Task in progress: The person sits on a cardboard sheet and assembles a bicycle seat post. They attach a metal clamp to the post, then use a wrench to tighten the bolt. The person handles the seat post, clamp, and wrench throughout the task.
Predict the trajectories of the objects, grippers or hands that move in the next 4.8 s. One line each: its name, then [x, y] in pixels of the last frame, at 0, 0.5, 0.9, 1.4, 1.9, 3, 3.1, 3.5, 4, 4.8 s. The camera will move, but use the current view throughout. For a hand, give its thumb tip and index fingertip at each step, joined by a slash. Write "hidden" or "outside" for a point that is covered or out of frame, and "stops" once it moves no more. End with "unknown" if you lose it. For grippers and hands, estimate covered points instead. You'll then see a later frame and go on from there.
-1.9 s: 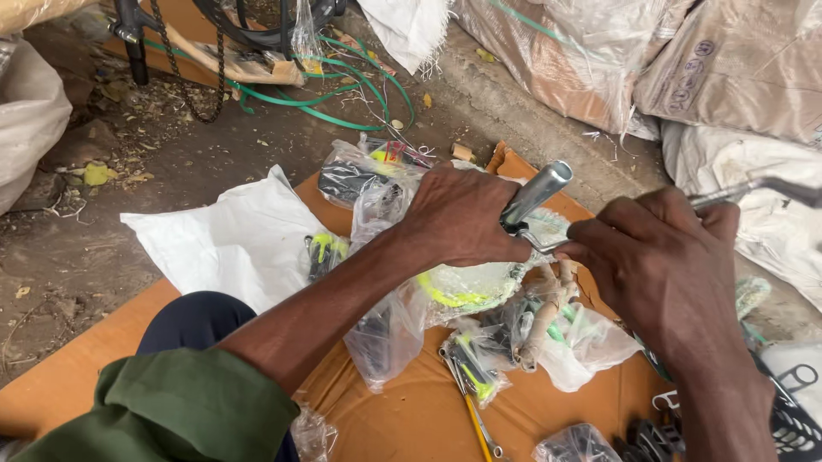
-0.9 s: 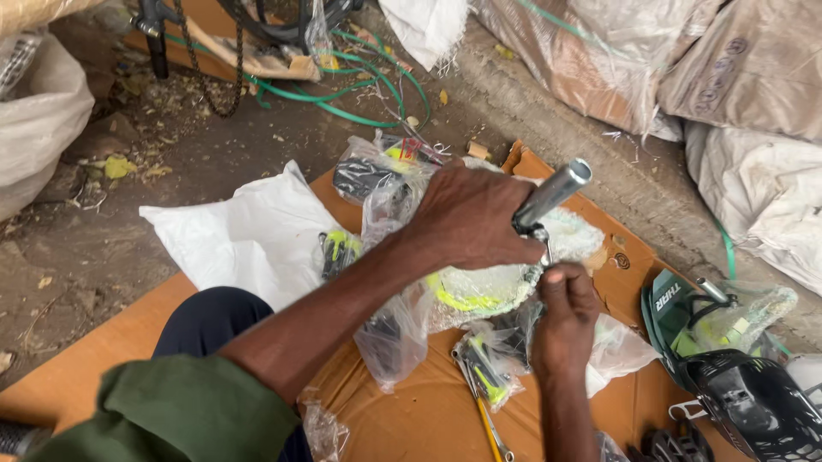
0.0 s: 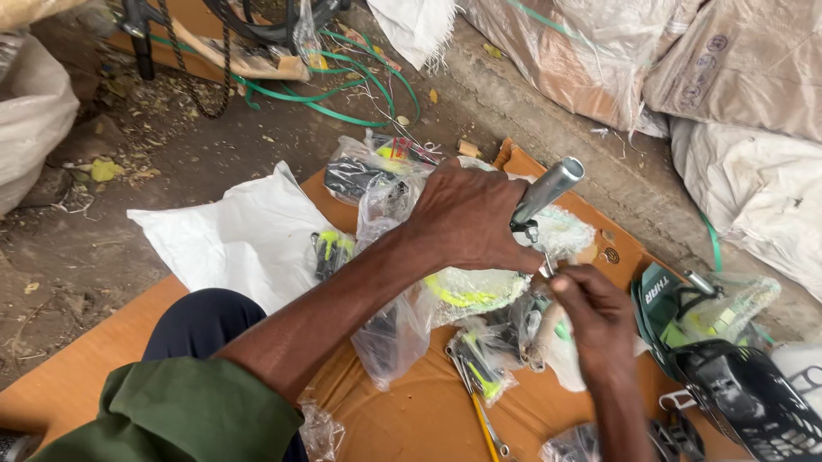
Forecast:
plastic-wrapped bicycle saddle with metal post and backrest: [480, 272] [478, 268] [480, 271] [473, 266] [486, 269] [481, 264] [476, 264] [479, 274] [474, 270] [538, 371]
long silver offset ring wrench: [557, 277] [588, 242] [583, 273] [597, 240] [573, 277] [656, 221] [613, 249] [581, 286] [544, 261] hidden
left hand: [529, 267]/[499, 229] [523, 251]/[493, 227] [527, 254]/[495, 222] [523, 250]/[497, 224] [524, 259]/[500, 225] [525, 247]/[498, 223] [524, 248]/[497, 223] [529, 261]/[504, 225] [520, 251]/[493, 224] [640, 339]/[547, 314]
right hand: [555, 278]/[552, 274] [562, 243]/[564, 239] [567, 277]/[573, 269] [571, 255]/[588, 248] [565, 279]/[565, 271] [583, 250]/[614, 247] [566, 244]/[584, 249] [563, 277]/[568, 269] [547, 251]/[543, 256] [480, 412]/[456, 407]

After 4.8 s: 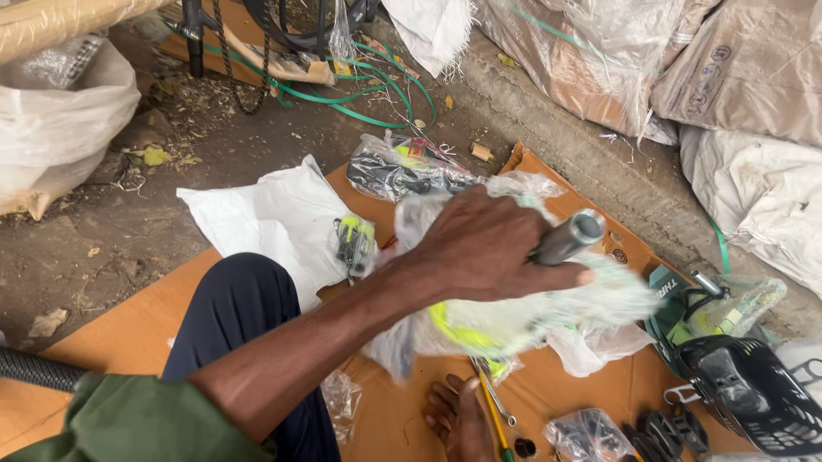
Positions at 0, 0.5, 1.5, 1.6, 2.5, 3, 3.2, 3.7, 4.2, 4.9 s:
plastic-wrapped bicycle saddle with metal post and backrest: [507, 305] [450, 268] [444, 256] [440, 256] [437, 258] [434, 259] [435, 268] [490, 242] [555, 214] [487, 232]
left hand: [584, 274]/[518, 263] [387, 314]/[389, 299] [427, 221]/[437, 229] [415, 204]/[438, 221] [418, 215]/[432, 227] [416, 217]/[432, 230] [404, 219]/[430, 237] [396, 211]/[398, 219] [550, 197]/[543, 138] [513, 217]/[497, 179]
right hand: [472, 381]/[451, 379] [628, 327]/[621, 307] [550, 141]/[559, 134] [569, 146]/[573, 141] [565, 143]/[573, 158] [559, 143]/[570, 160] [583, 166]/[590, 190] [619, 362]/[617, 364] [456, 343]/[441, 339] [472, 405]/[467, 404]

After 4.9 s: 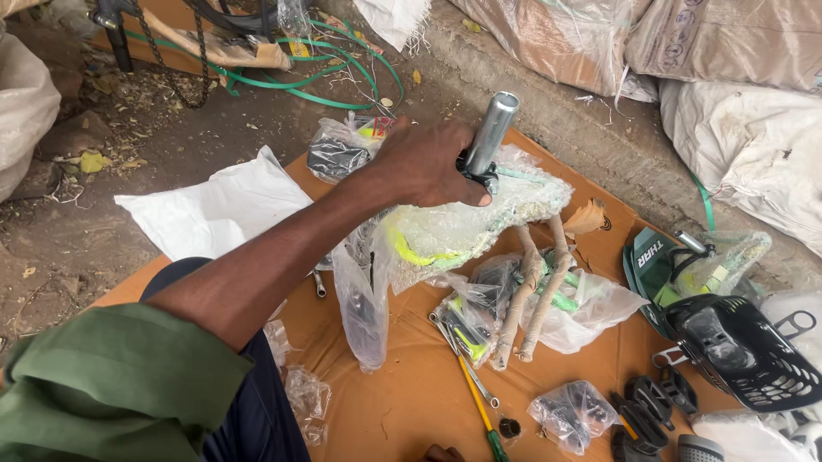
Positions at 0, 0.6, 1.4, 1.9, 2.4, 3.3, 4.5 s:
plastic-wrapped bicycle saddle with metal post and backrest: [456, 225] [461, 241] [447, 226] stops
long silver offset ring wrench: hidden [620, 232] [614, 159] [589, 221] [544, 225] [621, 169] [522, 226]
left hand: [483, 205]/[464, 162] [507, 230]/[484, 186] [494, 200]/[455, 190] [500, 218]/[474, 191] [497, 201]/[466, 186] [500, 206]/[469, 192] [491, 205]/[465, 186]
right hand: [461, 405]/[455, 404] [563, 243]/[555, 234] [581, 191]/[641, 189] [587, 236]/[622, 238] [550, 216]/[565, 228] [602, 200]/[636, 186] [540, 235]/[538, 245]

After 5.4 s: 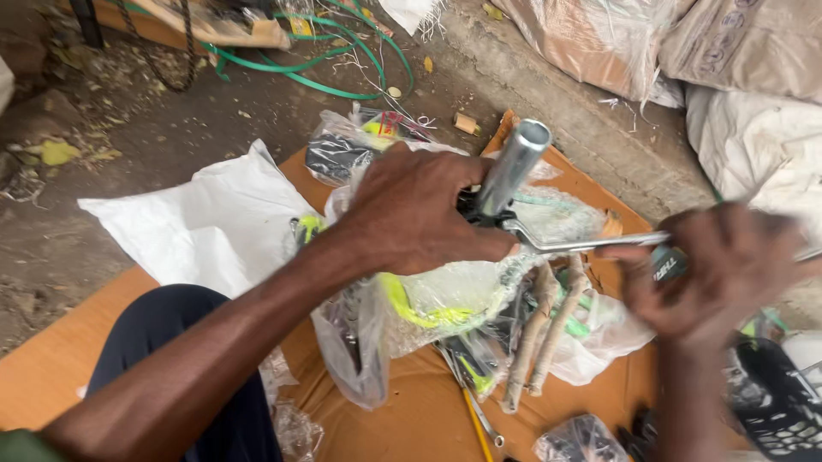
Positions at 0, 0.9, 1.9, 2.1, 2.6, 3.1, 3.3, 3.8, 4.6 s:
plastic-wrapped bicycle saddle with metal post and backrest: [452, 280] [456, 282] [458, 282] [438, 272] [458, 289] [467, 275] [452, 263] [432, 272] [473, 280]
long silver offset ring wrench: [642, 240] [661, 228] [665, 195] [632, 213] [590, 289] [673, 210] [641, 194] [531, 252] [669, 239]
left hand: [515, 257]/[484, 227] [514, 248]/[474, 227] [522, 246]/[481, 224] [511, 236]/[475, 210] [523, 264]/[490, 218] [515, 234]/[470, 211] [499, 223]/[462, 208] [507, 226]/[481, 183] [531, 249]/[493, 222]
right hand: [613, 244]/[665, 244] [636, 238]/[714, 222] [654, 220]/[735, 190] [595, 212]/[653, 218] [593, 288]/[609, 290] [645, 224]/[662, 193] [602, 218]/[631, 187] [563, 278]/[574, 253] [643, 236]/[700, 253]

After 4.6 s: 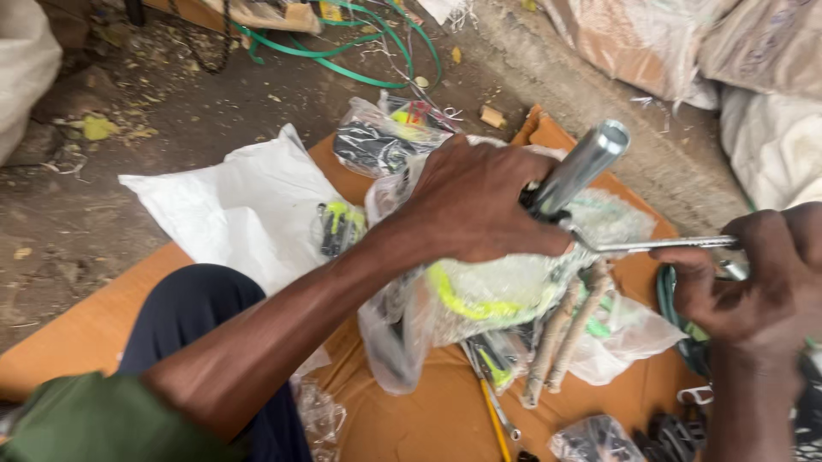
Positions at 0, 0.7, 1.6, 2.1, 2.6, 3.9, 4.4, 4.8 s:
plastic-wrapped bicycle saddle with metal post and backrest: [498, 276] [500, 280] [483, 263] [500, 270] [495, 271] [481, 265] [490, 280] [499, 268]
long silver offset ring wrench: [694, 243] [632, 285] [555, 252] [706, 194] [639, 257] [670, 232] [614, 285] [719, 194]
left hand: [558, 247]/[519, 219] [569, 261]/[535, 220] [543, 236]/[509, 210] [563, 242]/[525, 221] [547, 240]/[518, 211] [533, 231]/[502, 209] [556, 255]/[521, 210] [561, 239]/[528, 214]
right hand: [667, 238]/[724, 257] [630, 292]/[648, 304] [551, 278]/[540, 263] [691, 230]/[765, 190] [630, 247]/[653, 261] [661, 220]/[709, 208] [616, 277]/[631, 278] [691, 225]/[782, 191]

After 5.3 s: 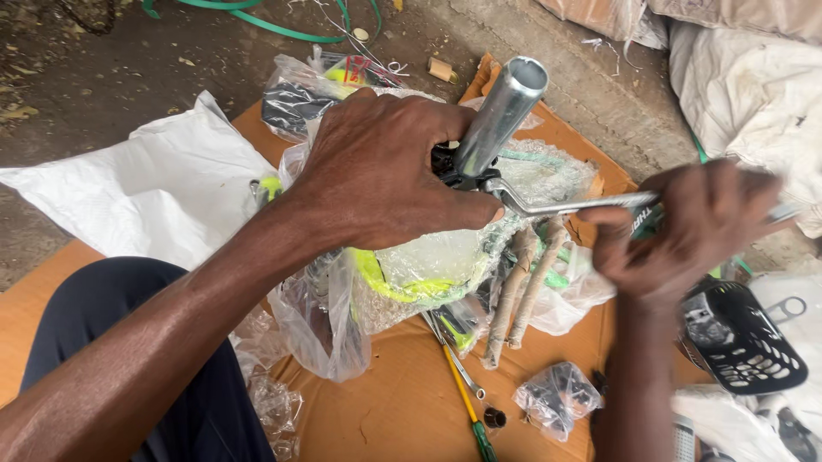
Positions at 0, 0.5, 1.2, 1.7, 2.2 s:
plastic-wrapped bicycle saddle with metal post and backrest: [430, 254] [440, 272] [428, 268] [416, 257] [464, 273]
long silver offset ring wrench: [629, 200] [522, 254] [644, 179] [496, 231] hidden
left hand: [479, 218]/[444, 188] [506, 243]/[474, 197] [489, 231]/[461, 197] [482, 228]/[461, 191] [562, 212]/[479, 210]
right hand: [598, 208]/[643, 206] [520, 272]/[505, 273] [619, 181]/[678, 152] [502, 262]/[495, 247] [513, 367]/[495, 368]

